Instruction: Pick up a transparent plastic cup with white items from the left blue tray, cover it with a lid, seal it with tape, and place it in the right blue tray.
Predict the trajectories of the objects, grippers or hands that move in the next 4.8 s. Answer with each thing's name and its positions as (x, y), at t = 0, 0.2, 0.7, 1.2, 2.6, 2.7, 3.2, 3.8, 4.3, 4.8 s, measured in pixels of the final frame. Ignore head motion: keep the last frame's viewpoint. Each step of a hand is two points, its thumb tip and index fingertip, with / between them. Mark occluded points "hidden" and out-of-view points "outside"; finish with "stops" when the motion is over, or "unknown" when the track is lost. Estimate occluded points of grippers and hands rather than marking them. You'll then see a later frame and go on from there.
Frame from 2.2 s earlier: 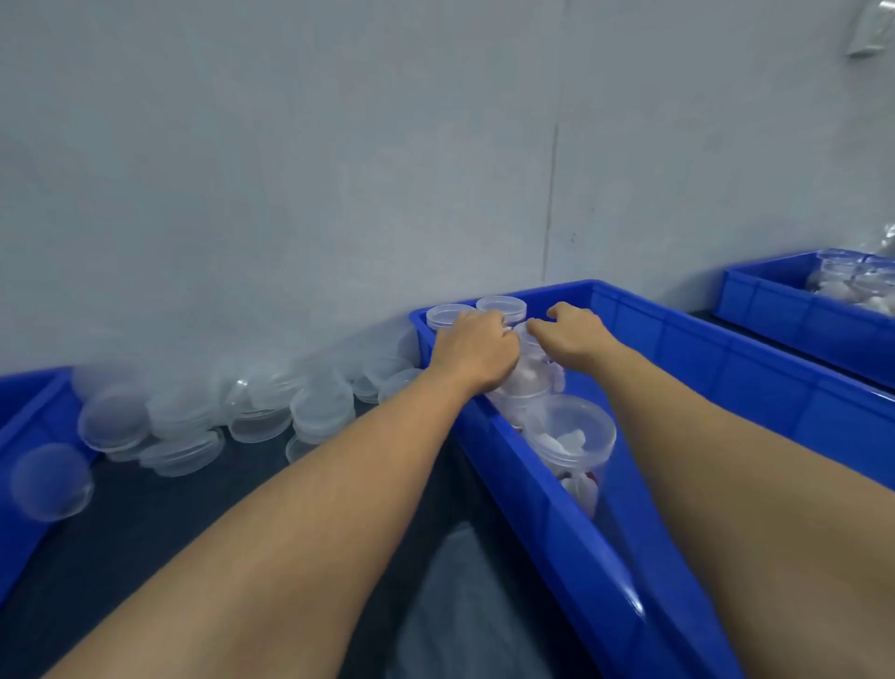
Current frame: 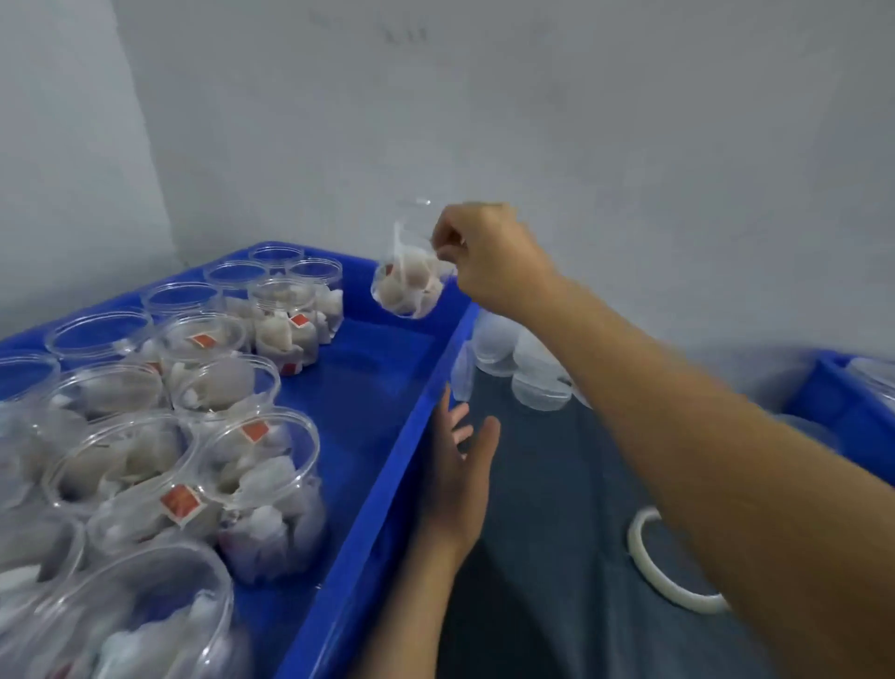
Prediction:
clear plastic cup with white tea bags: (414, 263) (521, 263) (559, 446) (565, 452) (651, 515) (663, 521) (670, 528) (674, 556) (674, 532) (676, 528)
translucent round plastic lid: (607, 371) (607, 371) (607, 371) (662, 401) (719, 459) (702, 457) (631, 454) (630, 458) (640, 459) (642, 459)
left hand: (521, 410)/(484, 365) (523, 429)/(485, 392) (593, 493)/(541, 402) (598, 490)/(551, 410) (679, 566)/(622, 441) (688, 574)/(634, 447) (693, 576)/(645, 447) (694, 563)/(648, 452) (694, 569)/(640, 443) (695, 563)/(646, 437)
right hand: (458, 248)/(446, 250) (575, 241)/(561, 236) (576, 468)/(563, 444) (666, 424)/(699, 393) (844, 490)/(834, 503) (833, 485)/(821, 502) (750, 501)/(720, 483) (744, 509)/(697, 478) (727, 515)/(697, 480) (708, 510)/(706, 486)

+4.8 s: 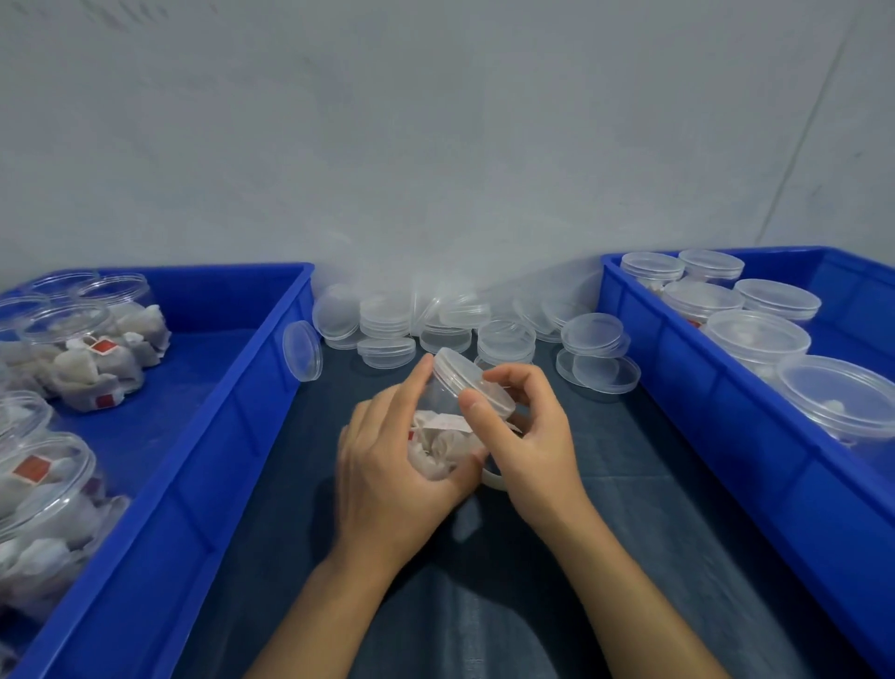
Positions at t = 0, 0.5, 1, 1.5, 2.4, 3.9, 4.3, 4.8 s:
clear plastic cup with white tea bags: (453, 424) (461, 468) (455, 425) (453, 438) (448, 419) (398, 396) stops
translucent round plastic lid: (474, 384) (478, 392) (483, 388) (479, 385) (474, 385) (399, 365) stops
roll of clear tape: (503, 459) (503, 459) (503, 459) (503, 459) (503, 459) (490, 377) (486, 384) (497, 396)
left hand: (480, 449)/(427, 357) (453, 430)/(468, 401) (488, 460)/(445, 372) (479, 447)/(439, 372) (494, 451)/(433, 358) (446, 408)/(433, 391) (432, 410)/(430, 410) (436, 417)/(440, 421)
right hand: (466, 400)/(480, 383) (503, 390)/(474, 382) (473, 396)/(477, 376) (472, 394)/(472, 368) (467, 415)/(483, 356) (468, 411)/(474, 408) (460, 412)/(471, 413) (470, 411)/(478, 410)

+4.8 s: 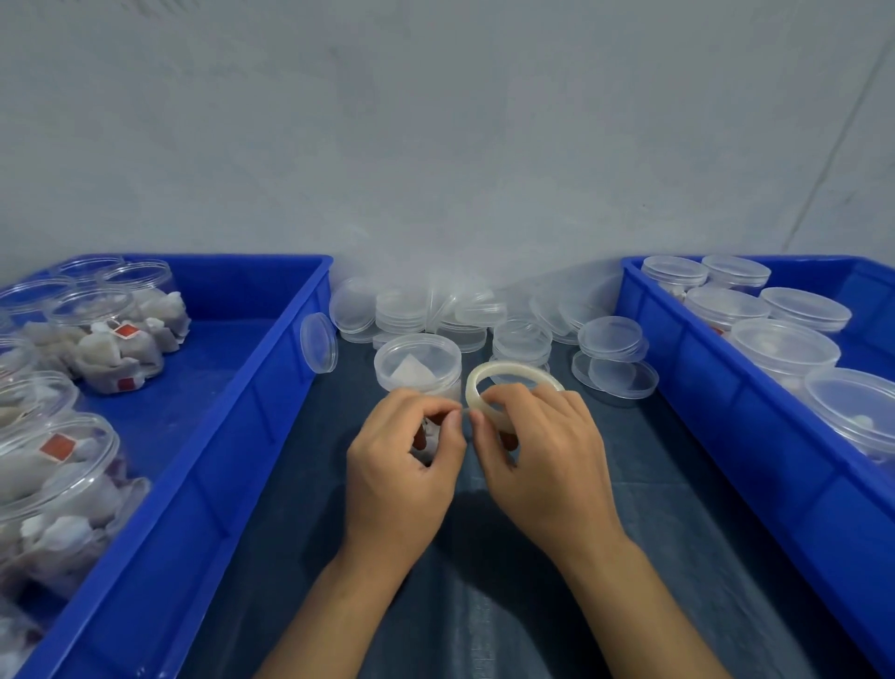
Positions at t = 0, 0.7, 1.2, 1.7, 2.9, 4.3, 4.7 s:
clear plastic cup with white tea bags: (420, 391) (420, 391) (420, 391) (420, 391) (420, 391) (408, 410) (408, 411)
roll of clear tape: (515, 396) (509, 410) (508, 408) (507, 405) (498, 389) hidden hidden
left hand: (452, 415)/(457, 418) (456, 416)/(460, 419) (457, 406)/(462, 417) (449, 417)/(458, 411) (409, 401)/(411, 409) (391, 395)/(393, 405) (392, 393)/(392, 403)
right hand: (486, 410)/(495, 409) (485, 410)/(489, 418) (481, 411)/(478, 418) (501, 421)/(479, 393) (483, 389)/(478, 360) (467, 377)/(461, 363) (463, 376)/(461, 364)

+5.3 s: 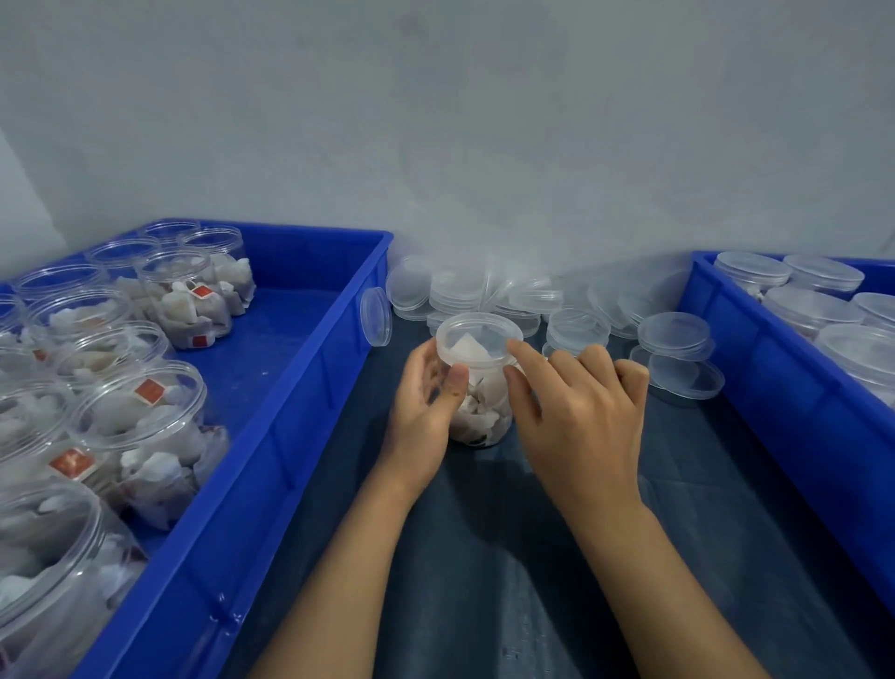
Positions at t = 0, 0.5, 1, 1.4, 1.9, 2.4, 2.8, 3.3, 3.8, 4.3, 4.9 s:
clear plastic cup with white tea bags: (478, 385) (477, 409) (476, 414) (476, 415) (479, 424) (486, 416) (491, 401) (477, 394) (493, 396) (506, 403) (498, 420)
translucent round plastic lid: (478, 340) (477, 349) (477, 353) (480, 353) (489, 363) (494, 357) (503, 361) (488, 349) (501, 350) (513, 350) (501, 367)
roll of clear tape: hidden (553, 373) (556, 373) (564, 376) (574, 400) (571, 398) (568, 397) (566, 396) (588, 399) (593, 399) (574, 410)
left hand: (467, 366)/(455, 342) (464, 351)/(466, 353) (462, 350)/(467, 371) (459, 346)/(471, 373) (462, 351)/(475, 373) (470, 348)/(447, 339) (526, 410)/(469, 335) (509, 406)/(446, 327) (524, 401)/(455, 322) (538, 402)/(469, 326) (526, 380)/(480, 359)
right hand: (532, 356)/(527, 343) (551, 369)/(537, 341) (551, 369)/(541, 347) (539, 368)/(533, 343) (540, 380)/(521, 355) (537, 381)/(523, 352) (551, 380)/(524, 369) (545, 381)/(529, 359) (552, 377)/(544, 352) (561, 375)/(548, 351) (535, 389)/(524, 366)

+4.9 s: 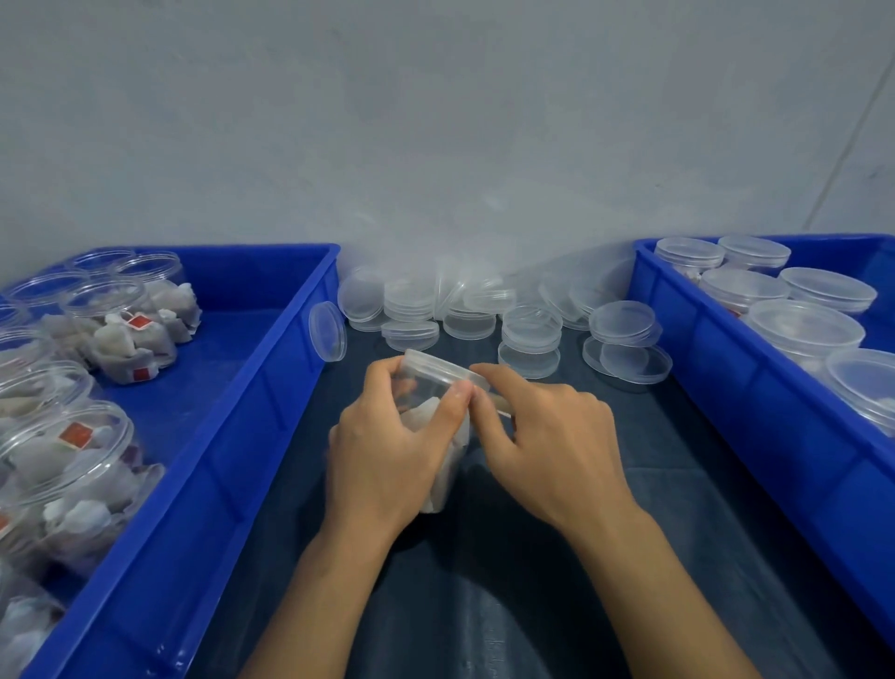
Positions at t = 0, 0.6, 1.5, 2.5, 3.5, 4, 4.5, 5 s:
clear plastic cup with white tea bags: (436, 430) (428, 432) (436, 437) (418, 434) (432, 442) (419, 415) (413, 429) (424, 440)
translucent round plastic lid: (445, 374) (431, 371) (442, 374) (421, 374) (437, 377) (427, 370) (412, 369) (428, 374)
left hand: (465, 385)/(424, 368) (428, 365)/(410, 371) (431, 371)/(418, 367) (416, 365)/(410, 369) (413, 367)/(394, 346) (444, 369)/(388, 328) (412, 361)/(374, 329) (410, 358)/(404, 340)
right hand: (476, 393)/(469, 370) (490, 388)/(471, 357) (489, 388)/(477, 370) (489, 390)/(479, 365) (485, 393)/(479, 370) (496, 396)/(465, 370) (485, 386)/(486, 366) (484, 382)/(478, 363)

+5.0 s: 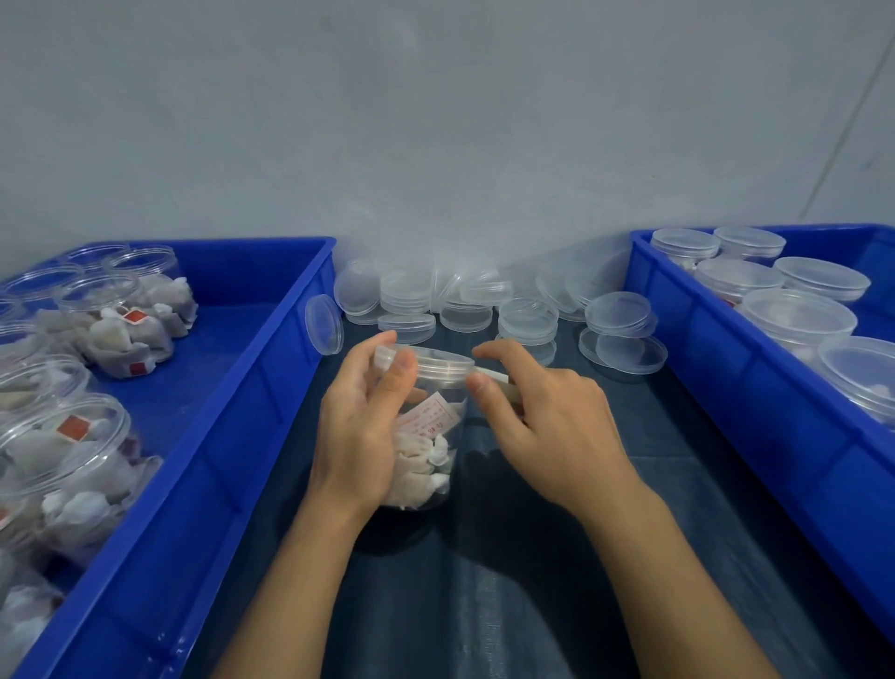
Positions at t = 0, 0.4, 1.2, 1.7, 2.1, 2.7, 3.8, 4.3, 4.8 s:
clear plastic cup with white tea bags: (420, 430) (427, 430) (409, 420) (406, 414) (401, 418) (402, 419) (398, 419) (398, 421) (407, 422)
translucent round plastic lid: (424, 364) (436, 366) (412, 361) (414, 359) (404, 361) (408, 363) (395, 357) (398, 360) (413, 360)
roll of clear tape: (513, 389) (518, 402) (499, 384) (506, 390) (488, 391) (493, 390) (488, 382) (489, 381) (501, 383)
left hand: (405, 348)/(400, 331) (434, 369)/(411, 335) (389, 354)/(385, 335) (431, 358)/(380, 319) (413, 361)/(396, 348) (435, 364)/(398, 341) (406, 364)/(382, 344) (419, 362)/(377, 337) (445, 376)/(392, 336)
right hand: (479, 372)/(473, 353) (484, 385)/(471, 353) (484, 376)/(471, 361) (488, 372)/(484, 381) (466, 385)/(523, 428) (481, 376)/(520, 425) (472, 380)/(512, 420) (472, 375)/(514, 418) (483, 375)/(523, 420)

